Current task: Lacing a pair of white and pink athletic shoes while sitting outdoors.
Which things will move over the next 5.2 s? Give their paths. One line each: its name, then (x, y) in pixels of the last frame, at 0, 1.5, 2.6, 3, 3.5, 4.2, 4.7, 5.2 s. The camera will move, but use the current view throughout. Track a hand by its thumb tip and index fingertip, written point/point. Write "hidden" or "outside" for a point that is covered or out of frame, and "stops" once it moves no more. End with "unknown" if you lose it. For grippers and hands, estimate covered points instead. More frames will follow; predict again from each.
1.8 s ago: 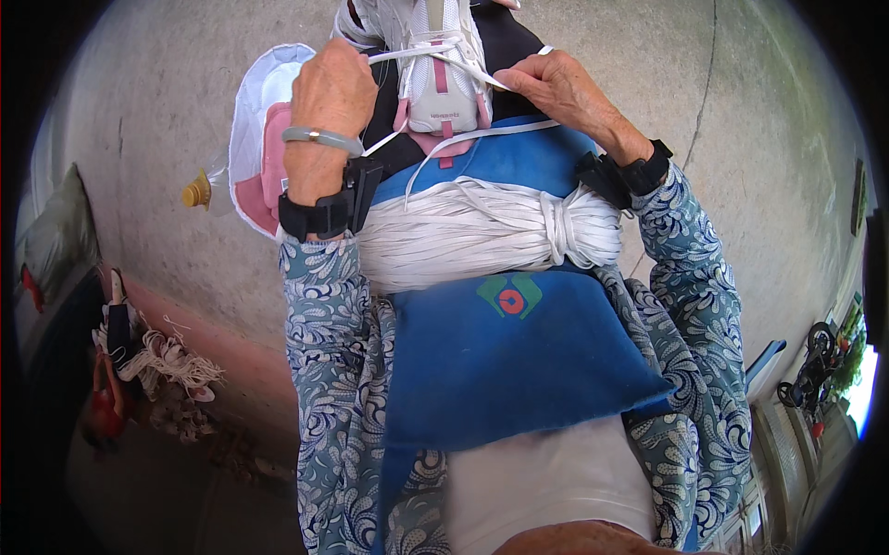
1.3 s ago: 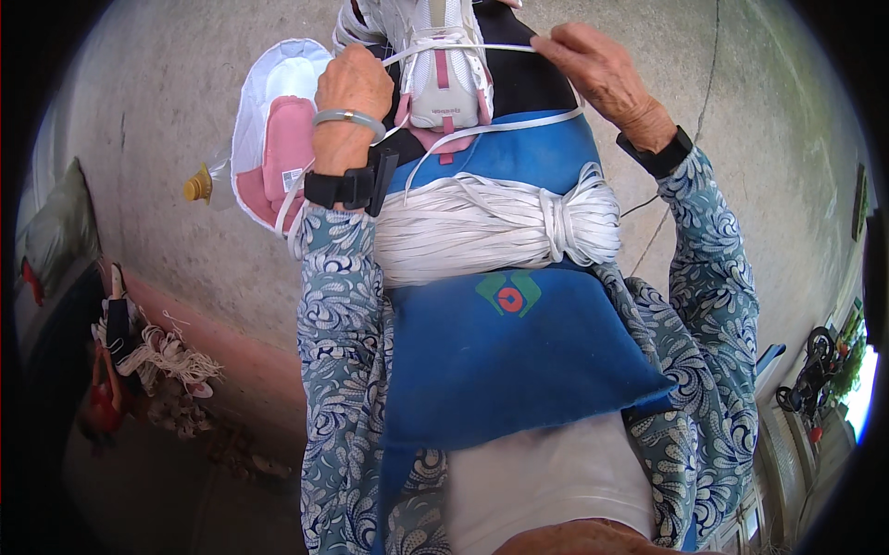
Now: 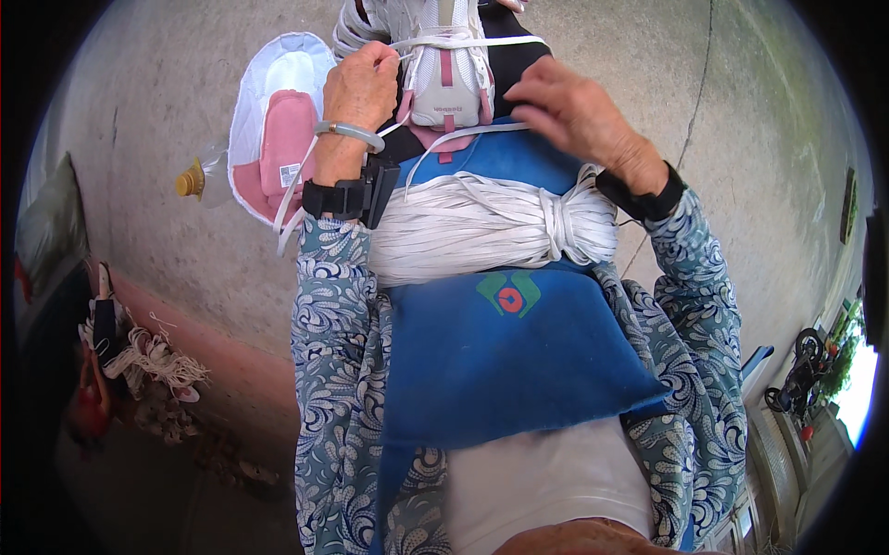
white and pink athletic shoe upper: (446, 67) (457, 73) (451, 59) (462, 65) (462, 54) (456, 37) (449, 30) (449, 24)
flat white shoelace: (446, 42) (457, 43) (452, 45) (466, 45) (458, 42) (449, 31) (448, 33) (439, 31)
left hand: (394, 54)/(390, 56) (422, 46)/(414, 42) (413, 68)/(427, 48) (431, 56)/(439, 47) (468, 69)/(463, 68) (469, 55)/(467, 48) (467, 56)/(465, 48) (472, 67)/(456, 77)
right hand: (531, 104)/(528, 89) (539, 96)/(535, 88) (498, 55)/(499, 48) (508, 55)/(513, 61) (506, 48)/(505, 45) (486, 44)/(487, 43) (478, 80)/(487, 59) (486, 75)/(482, 48)

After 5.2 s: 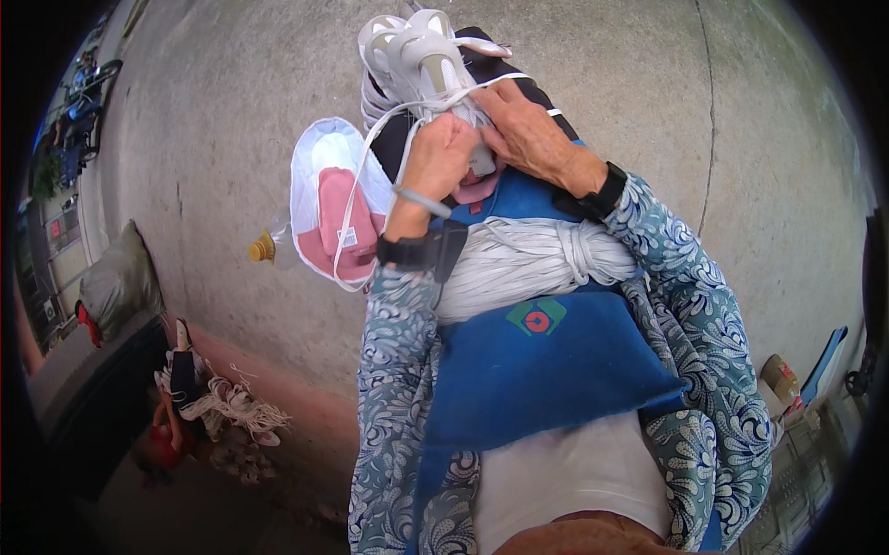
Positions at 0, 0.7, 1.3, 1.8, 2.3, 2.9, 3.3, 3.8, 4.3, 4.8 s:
white and pink athletic shoe upper: (447, 94) (433, 90) (453, 113) (462, 119) (462, 121) (463, 135) (460, 137) (462, 124) stops
flat white shoelace: (442, 103) (510, 209) (459, 181) (469, 153) (461, 119) (466, 155) (468, 163) (466, 146) (468, 124) (468, 120)
left hand: (475, 127)/(467, 139) (463, 96)/(498, 93) (494, 234)/(511, 244) (460, 181)/(485, 185) (473, 164)/(488, 172) (446, 200)/(471, 216) (457, 221)/(476, 241) (504, 224)/(508, 233) (442, 115)/(437, 108) (432, 130)/(437, 128)
right hand: (492, 130)/(481, 108) (701, 507)/(677, 503) (490, 140)/(492, 158) (500, 184)/(498, 184) (482, 118)/(485, 108) (487, 138)/(486, 127) (480, 120)/(483, 113) (470, 161)/(469, 177) (483, 157)/(479, 167) (489, 176)/(495, 174)

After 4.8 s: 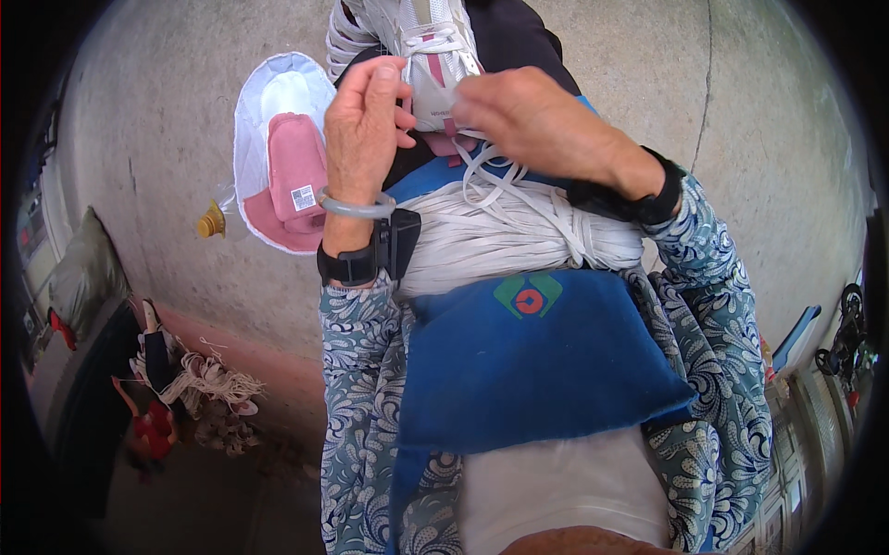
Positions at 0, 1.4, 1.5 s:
left hand: (392, 63)/(398, 62) (192, 327)/(199, 321) (178, 347)/(181, 345)
right hand: (465, 118)/(473, 116) (547, 27)/(537, 40) (552, 19)/(539, 31)

